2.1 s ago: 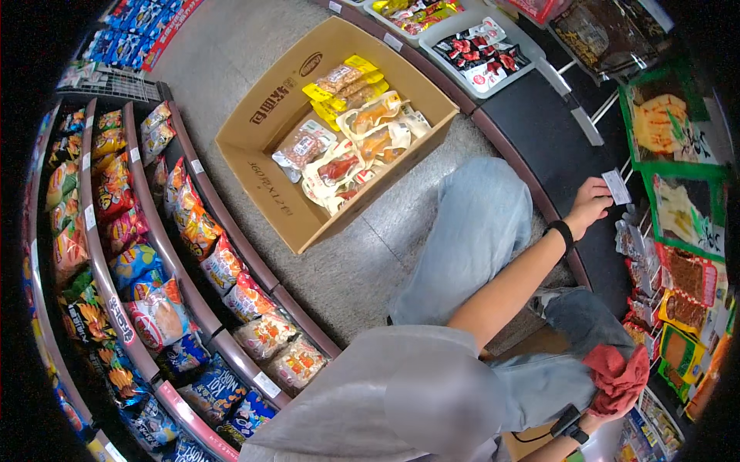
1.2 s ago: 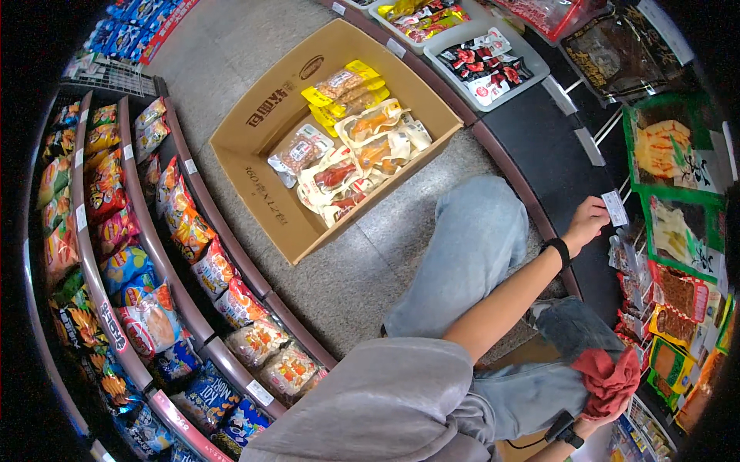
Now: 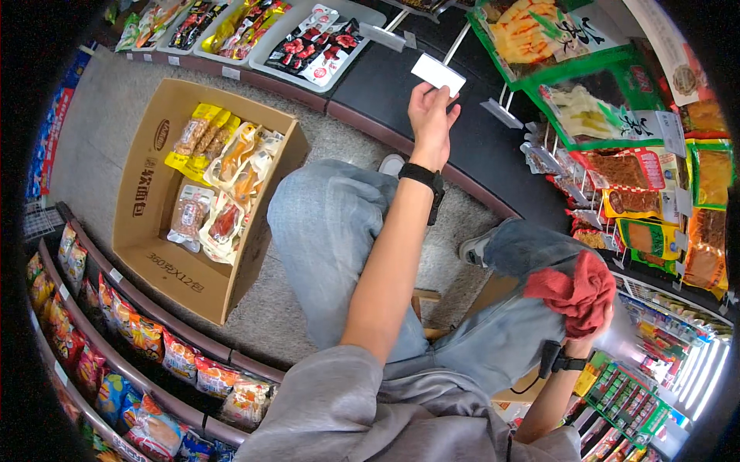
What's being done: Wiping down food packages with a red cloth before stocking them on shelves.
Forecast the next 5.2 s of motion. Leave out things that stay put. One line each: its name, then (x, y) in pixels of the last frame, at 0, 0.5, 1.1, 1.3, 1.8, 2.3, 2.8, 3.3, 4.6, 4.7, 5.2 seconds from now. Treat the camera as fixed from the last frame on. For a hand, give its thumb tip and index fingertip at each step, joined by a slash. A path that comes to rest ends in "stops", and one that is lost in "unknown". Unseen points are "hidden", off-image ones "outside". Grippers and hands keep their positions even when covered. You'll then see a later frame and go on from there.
red cloth: (573, 292) (574, 290) (582, 286) (580, 283) (585, 283) (569, 281) (569, 281) (562, 284) (577, 306) (576, 301) (559, 298)
left hand: (445, 88)/(438, 83) (448, 90)/(440, 85) (454, 90)/(446, 84) (454, 90)/(447, 85) (456, 90)/(450, 84) (451, 94)/(444, 88) (452, 95)/(445, 90) (445, 104)/(440, 96) (533, 161)/(526, 152) (532, 160)/(525, 152) (524, 165)/(521, 154)
right hand: (611, 306)/(600, 277) (611, 305)/(601, 276) (617, 294)/(607, 273) (614, 292)/(606, 271) (622, 288)/(611, 269) (606, 291)/(595, 263) (605, 294)/(595, 266) (593, 299)/(577, 259) (569, 312)/(592, 295) (581, 310)/(593, 291) (582, 316)/(573, 283)

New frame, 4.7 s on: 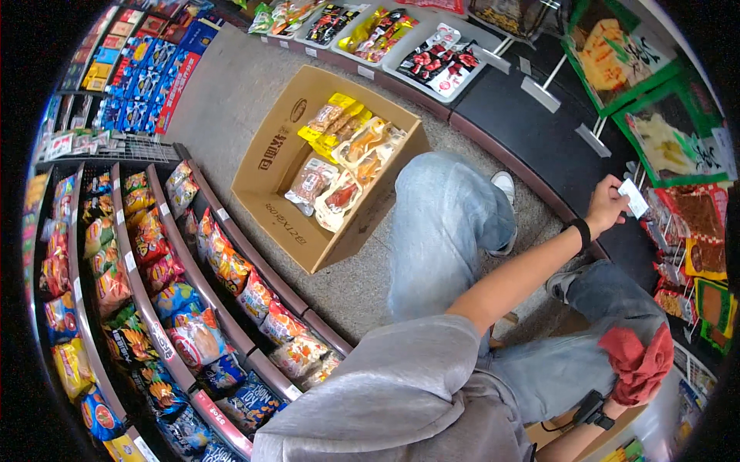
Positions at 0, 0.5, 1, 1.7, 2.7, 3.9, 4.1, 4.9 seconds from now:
red cloth: (637, 362) (620, 343) (624, 359) (644, 402) (628, 406) (617, 412) (616, 409) (635, 385)
white and clear peanut packet: (643, 204) (643, 204) (643, 204) (643, 204) (639, 199) (633, 229) (626, 236) (626, 277)
left hand: (627, 198)/(622, 188) (617, 199)/(617, 189) (629, 228)/(627, 208) (642, 227)/(643, 221) (626, 200)/(625, 176) (624, 221)/(624, 218) (616, 227)/(615, 228) (625, 270)/(623, 263)
right hand: (638, 372)/(656, 356) (635, 368)/(638, 333) (613, 385)/(627, 333) (632, 434)/(647, 392) (621, 441)/(639, 400) (620, 442)/(636, 404) (621, 439)/(634, 400) (641, 414)/(651, 375)

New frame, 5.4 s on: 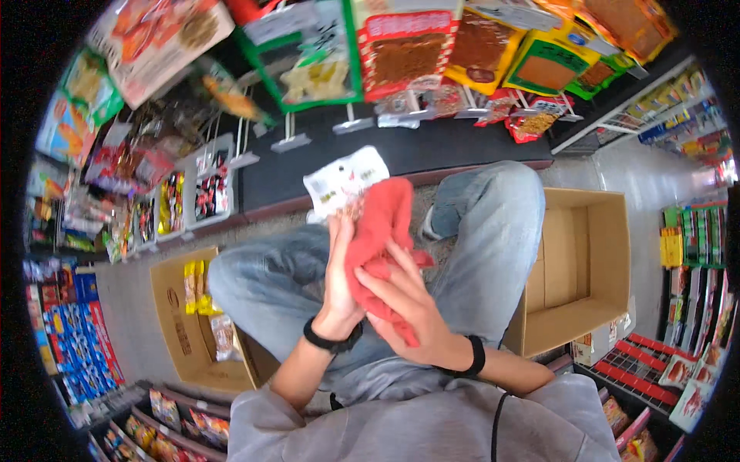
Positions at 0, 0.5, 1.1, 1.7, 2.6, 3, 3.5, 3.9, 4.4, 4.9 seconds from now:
red cloth: (384, 243) (355, 242) (359, 249) (414, 216) (384, 254) (356, 266) (351, 266) (570, 290) (535, 280) (518, 276)
white and clear peanut packet: (350, 202) (335, 248) (340, 250) (355, 259) (358, 245) (324, 249) (278, 210) (596, 206) (534, 243) (532, 240)
left hand: (338, 221)/(366, 203) (344, 254)/(365, 228) (317, 248)/(366, 230) (311, 256)/(339, 236) (346, 252)/(374, 233) (297, 273)/(330, 246) (284, 276)/(257, 234) (544, 299)/(551, 198) (495, 240)/(504, 234) (531, 222)/(526, 224)
right hand: (378, 305)/(363, 264) (364, 269)/(345, 228) (364, 286)/(348, 252) (422, 223)/(412, 206) (373, 298)/(374, 240) (344, 336)/(338, 274) (350, 348)/(344, 280) (559, 273)/(558, 236) (534, 261)/(533, 256) (526, 255)/(522, 258)

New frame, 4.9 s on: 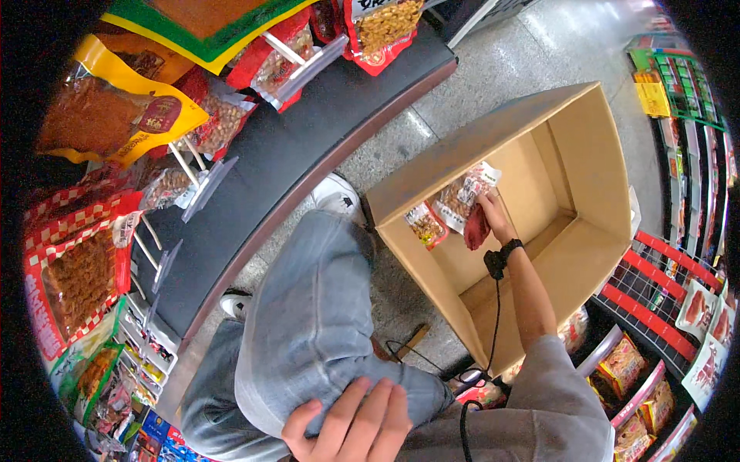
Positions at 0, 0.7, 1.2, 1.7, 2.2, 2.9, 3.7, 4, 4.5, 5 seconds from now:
red cloth: (475, 228) (472, 210) (499, 222) (540, 426) (233, 418) (215, 416) (223, 430) (233, 445) (279, 441) (284, 435)
white and clear peanut packet: (474, 191) (452, 202) (454, 203) (454, 203) hidden hidden hidden hidden hidden hidden
left hand: (390, 410)/(390, 397) (387, 403)/(386, 394) (370, 404)/(376, 399) outside (234, 418)/(196, 396) (219, 433)/(167, 402) (212, 432)/(203, 415) outside/(205, 460) (236, 438)/(251, 405) (262, 425)/(277, 396)
right hand: (476, 198)/(473, 196) (465, 201)/(470, 174) (500, 211)/(510, 191) (551, 429)/(612, 416) (261, 445)/(212, 382) (257, 410)/(270, 403) (277, 423)/(237, 376) (272, 444)/(261, 421) (274, 461)/(259, 442) outside/(281, 451)

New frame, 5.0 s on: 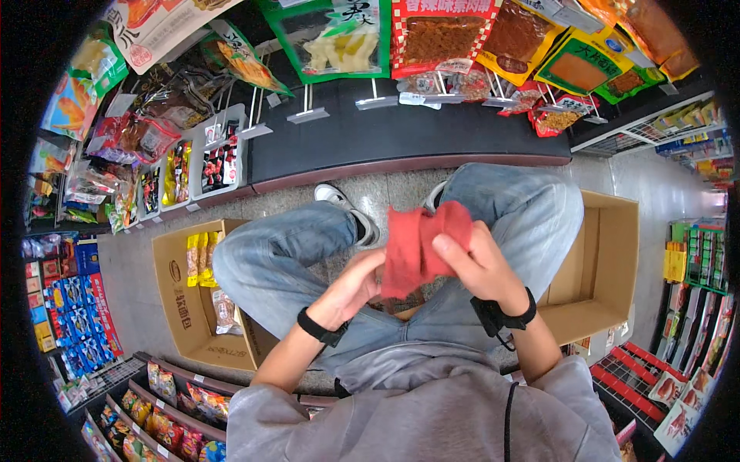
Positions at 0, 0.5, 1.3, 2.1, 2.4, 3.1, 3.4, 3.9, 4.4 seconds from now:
red cloth: (422, 245) (407, 228) (386, 228) (416, 256) (408, 265) (412, 250) (404, 214) (395, 233) (403, 214)
left hand: (381, 240)/(401, 236) (357, 224)/(354, 198) (329, 228)/(323, 202) (348, 281)/(342, 268) (318, 229)/(333, 229) (368, 248)/(371, 228) (357, 247)/(347, 222) (356, 259)/(324, 216) (353, 266)/(341, 246)
right hand: (430, 243)/(428, 245) (460, 222)/(453, 219) (467, 219)/(466, 202) (488, 237)/(490, 241) (505, 235)/(508, 240) (478, 212)/(456, 206) (473, 217)/(465, 199) (465, 237)/(462, 217) (460, 240)/(460, 193)

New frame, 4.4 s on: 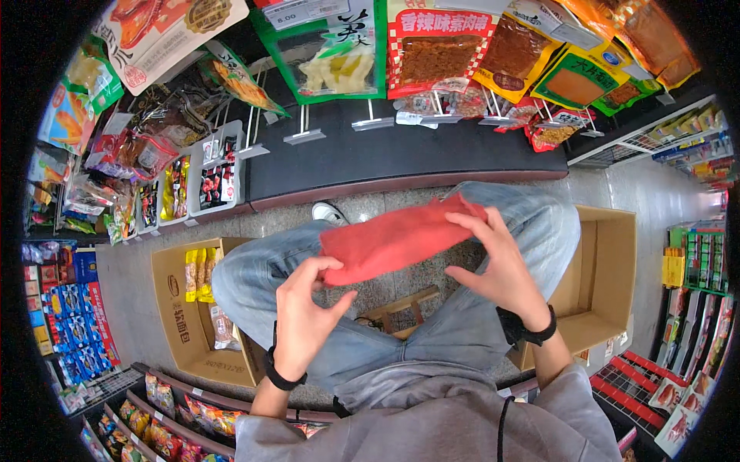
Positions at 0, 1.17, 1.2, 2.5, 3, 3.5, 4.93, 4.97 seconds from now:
red cloth: (400, 239) (414, 219) (415, 222) (529, 219) (508, 200) (382, 233) (406, 250) (418, 229)
white and clear peanut packet: (417, 110) (417, 110) (417, 110) (419, 145) (429, 211) (403, 253) (403, 273) (406, 271)
left hand: (351, 291)/(339, 271) (403, 216)/(395, 196) (406, 218)/(400, 198) (418, 151)/(409, 133) (433, 204)/(440, 202) (367, 230)/(403, 208) (370, 237)/(417, 234) (377, 239)/(419, 235)
right hand: (457, 264)/(457, 218) (436, 245)/(448, 199) (447, 236)/(465, 192) (562, 210)/(521, 194) (517, 192)/(511, 181) (405, 255)/(379, 220) (417, 289)/(393, 280) (424, 265)/(405, 249)

